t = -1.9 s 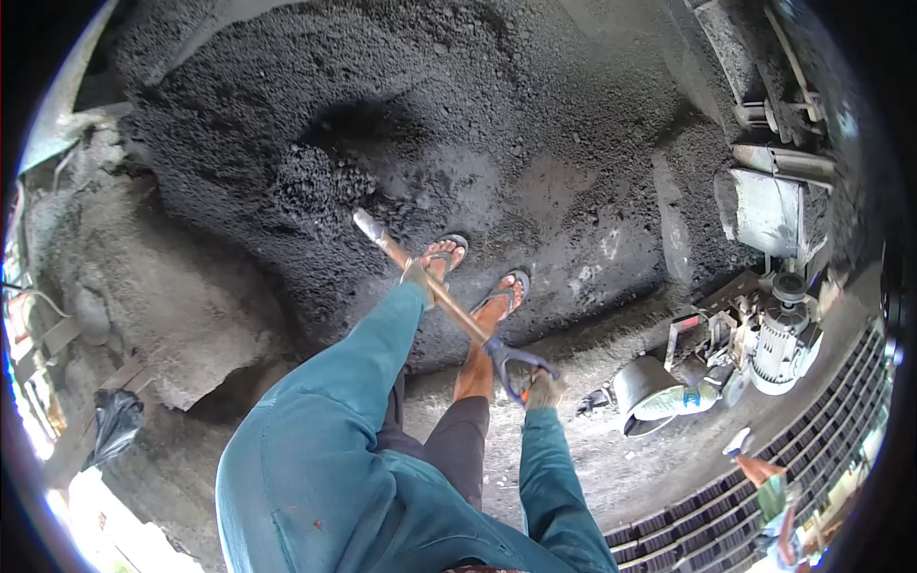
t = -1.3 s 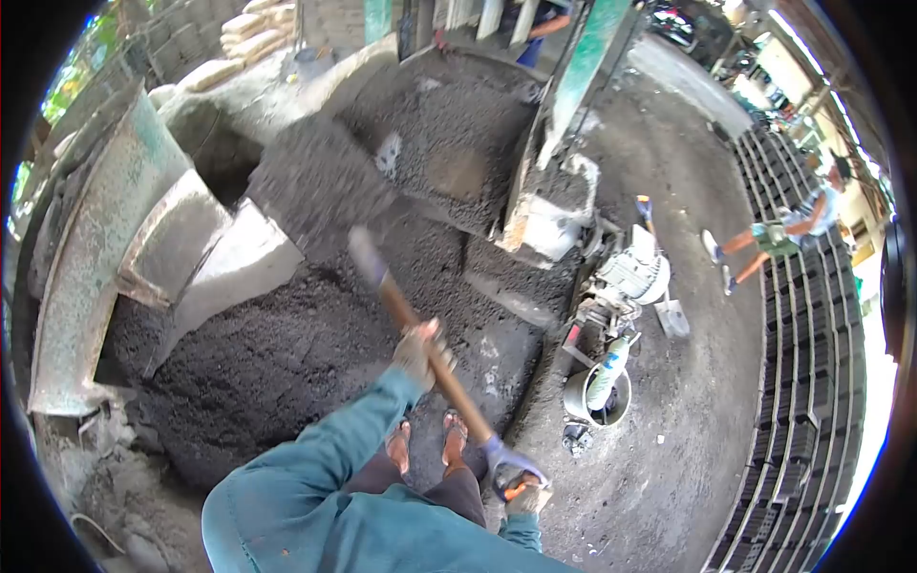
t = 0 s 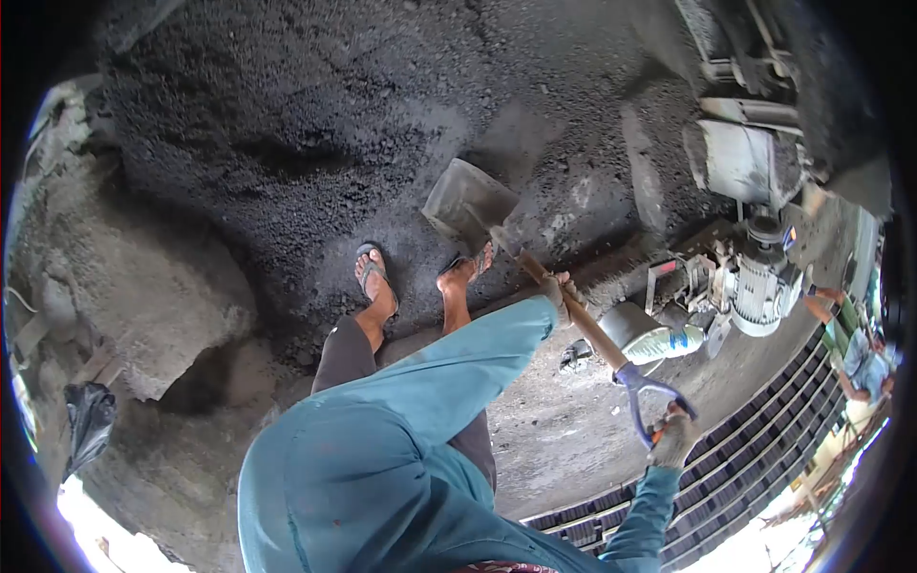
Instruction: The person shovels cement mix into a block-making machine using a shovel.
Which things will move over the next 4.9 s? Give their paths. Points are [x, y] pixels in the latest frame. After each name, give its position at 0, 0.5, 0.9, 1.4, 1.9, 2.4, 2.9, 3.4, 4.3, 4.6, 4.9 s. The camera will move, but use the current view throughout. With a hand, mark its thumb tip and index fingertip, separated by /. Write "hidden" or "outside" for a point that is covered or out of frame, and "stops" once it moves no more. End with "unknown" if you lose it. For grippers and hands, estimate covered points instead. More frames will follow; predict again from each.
shovel with wooden shaft and blue D-grip: [552, 286] [395, 257] [395, 318] hidden hidden [534, 341] [430, 226] [516, 69] [461, 151] [401, 227] [370, 276]
left hand: [566, 270]/[566, 280] [400, 233]/[399, 239] [398, 302]/[409, 307] [882, 333]/[870, 361] unknown
right hand: [672, 403]/[672, 403] [524, 319]/[525, 314] [523, 411]/[527, 419] [660, 533]/[651, 519] [580, 429]/[591, 430] [493, 536]/[509, 512] [332, 381]/[339, 373] [407, 89]/[412, 92] [353, 267]/[354, 268] [299, 380]/[302, 382] [286, 443]/[283, 437]

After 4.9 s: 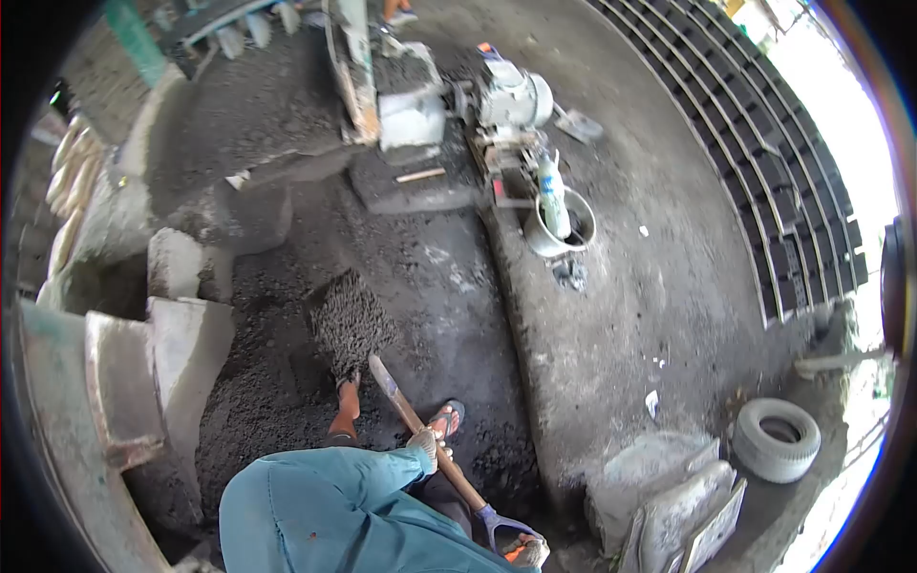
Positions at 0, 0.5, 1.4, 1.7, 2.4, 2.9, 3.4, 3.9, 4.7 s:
shovel with wooden shaft and blue D-grip: [414, 423] [397, 391] [372, 258] [362, 248] [413, 344] [451, 427] [354, 343] [291, 384] [329, 322]
left hand: [437, 430]/[436, 431] [426, 392]/[424, 399] [375, 275]/[379, 288] [326, 281]/[329, 294] [431, 361]/[428, 363] [442, 399]/[452, 410] [344, 312]/[347, 322] [266, 373]/[282, 375] [321, 294]/[322, 296]
right hand: [526, 536]/[522, 536] [548, 502]/[547, 498] [397, 300]/[394, 304] [383, 308]/[387, 306] [484, 427]/[489, 426] [587, 503]/[584, 501] [528, 457]/[525, 461] [509, 446]/[517, 429] [533, 497]/[525, 498]

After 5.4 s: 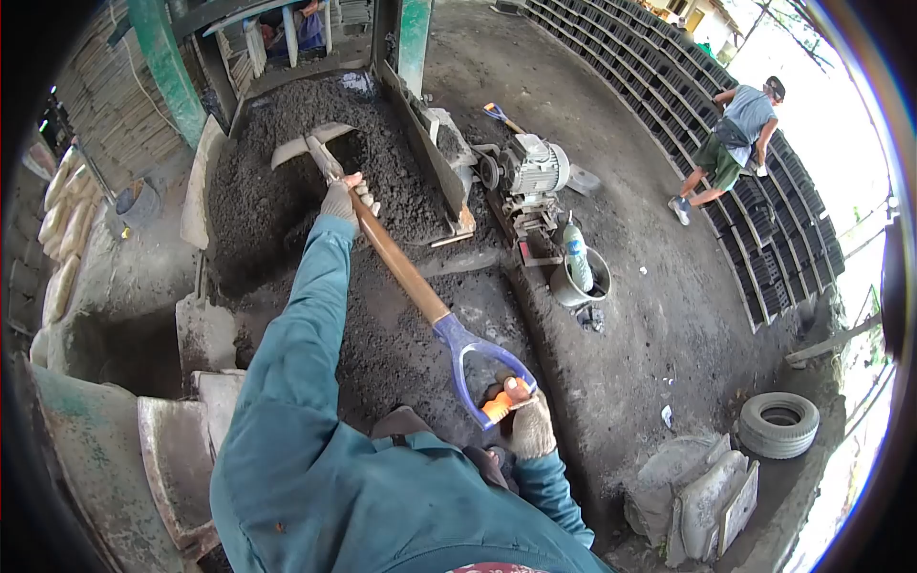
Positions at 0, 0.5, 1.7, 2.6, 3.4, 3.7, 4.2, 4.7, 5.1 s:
shovel with wooden shaft and blue D-grip: [390, 255] [501, 360] [558, 344] [418, 236] [485, 450] [471, 457] [427, 434] [454, 416] [470, 415]
left hand: [359, 180]/[358, 190] [534, 355]/[530, 360] [497, 301]/[565, 310] [361, 178]/[370, 191] [422, 469]/[430, 467] [400, 478]/[407, 476] [390, 481]/[396, 478] [414, 476]/[420, 472] [430, 474]/[436, 470]
right hand: [512, 385]/[500, 388] [624, 495]/[618, 496] unknown

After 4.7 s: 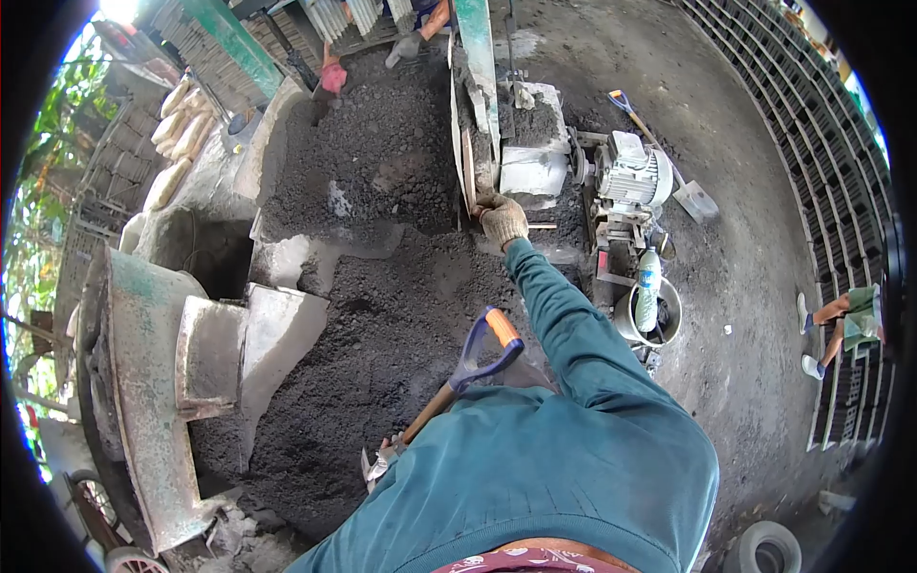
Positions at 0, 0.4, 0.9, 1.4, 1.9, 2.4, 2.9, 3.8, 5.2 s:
shovel with wooden shaft and blue D-grip: [437, 401] [451, 407] [450, 397] [423, 416] [401, 387] [484, 371] [415, 293] [425, 394] [395, 340]
left hand: [374, 434]/[380, 434] [387, 439]/[394, 439] [387, 436]/[393, 436] [372, 412]/[379, 412] [368, 353]/[376, 356] [511, 371]/[509, 374] [435, 289]/[434, 290] [397, 371]/[410, 376] [396, 346]/[399, 360]
right hand: [478, 210]/[479, 206] [473, 214]/[477, 206] [477, 215]/[477, 203] [505, 381]/[518, 349] [478, 464]/[492, 441] [571, 432]/[575, 431] [489, 297]/[488, 300] [539, 433]/[539, 434] [390, 420]/[380, 415]

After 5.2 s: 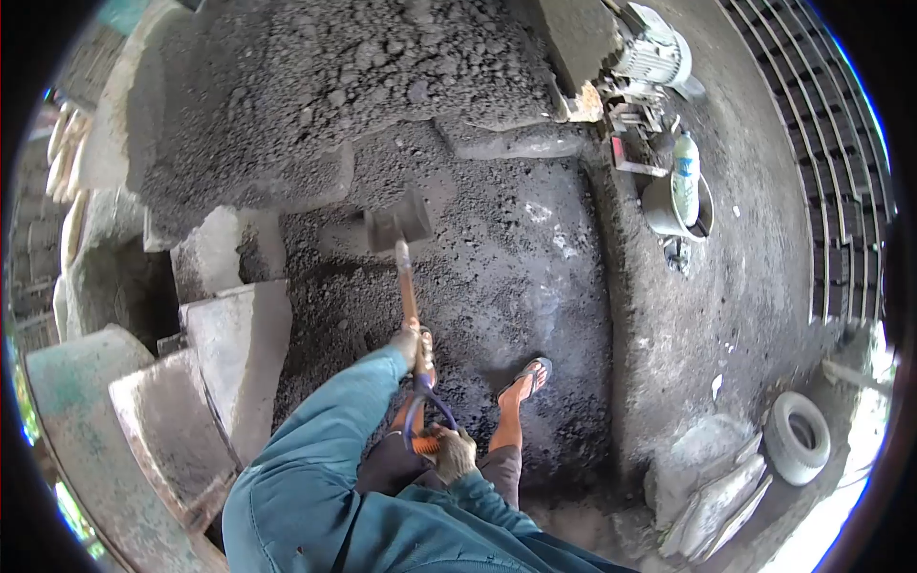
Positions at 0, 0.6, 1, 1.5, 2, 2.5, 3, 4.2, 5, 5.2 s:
shovel with wooden shaft and blue D-grip: [410, 312] [424, 243] [448, 300] [548, 426] [504, 448] [487, 535] [484, 557] [488, 488] [640, 290] [836, 213]
left hand: [410, 317]/[423, 337] [338, 338]/[347, 345] [439, 310]/[448, 328] [548, 418]/[547, 419] [550, 460]/[544, 467] [443, 520]/[455, 524] outside/[463, 568] [473, 477]/[482, 480] [672, 247]/[677, 262] [777, 44]/[769, 82]
right hand: [450, 426]/[434, 425] [463, 318]/[462, 322] [493, 410]/[492, 407] [634, 508]/[631, 505] [637, 445]/[635, 452] [635, 455]/[633, 442] [559, 418]/[549, 410] [580, 409]/[580, 408] [778, 356]/[766, 353] [819, 404]/[818, 380]

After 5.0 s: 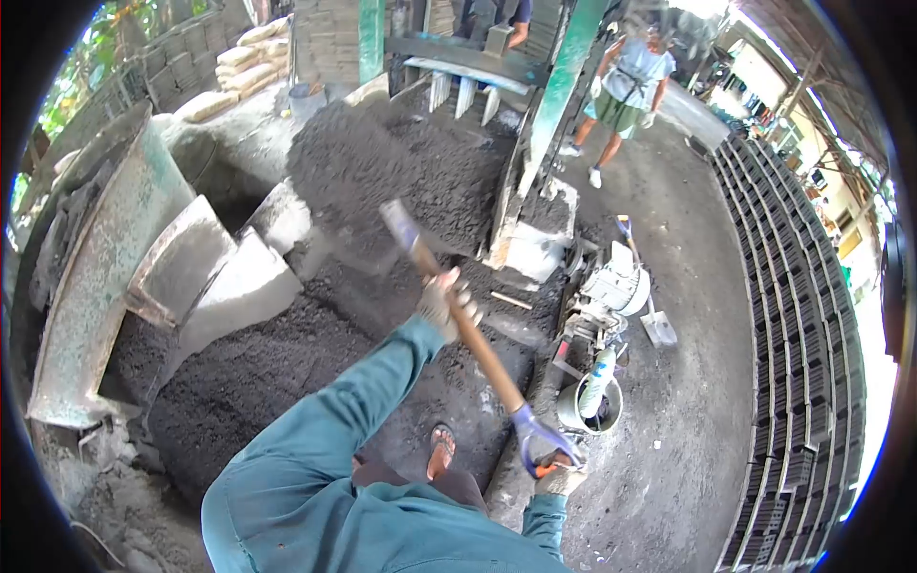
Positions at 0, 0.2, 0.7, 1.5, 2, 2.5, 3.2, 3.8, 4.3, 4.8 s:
shovel with wooden shaft and blue D-grip: [444, 286] [506, 250] [421, 288] [472, 404] [356, 378] [350, 433] [506, 179] [376, 284] [344, 352] [351, 361]
left hand: [455, 268]/[461, 283] [510, 208]/[512, 224] [426, 248]/[437, 265] [481, 393]/[483, 398] [361, 369]/[361, 372] [354, 418]/[358, 421] [488, 135]/[494, 154] [358, 267]/[383, 279] [346, 332]/[351, 343] [372, 353]/[371, 363]
right hand: [570, 447]/[564, 450] [566, 431]/[579, 430] [529, 412]/[534, 402] [585, 462]/[583, 464] [448, 406]/[450, 403] [463, 497]/[463, 500] [589, 340]/[615, 327] [522, 423]/[532, 420] [373, 373]/[376, 358] [367, 374]/[370, 358]

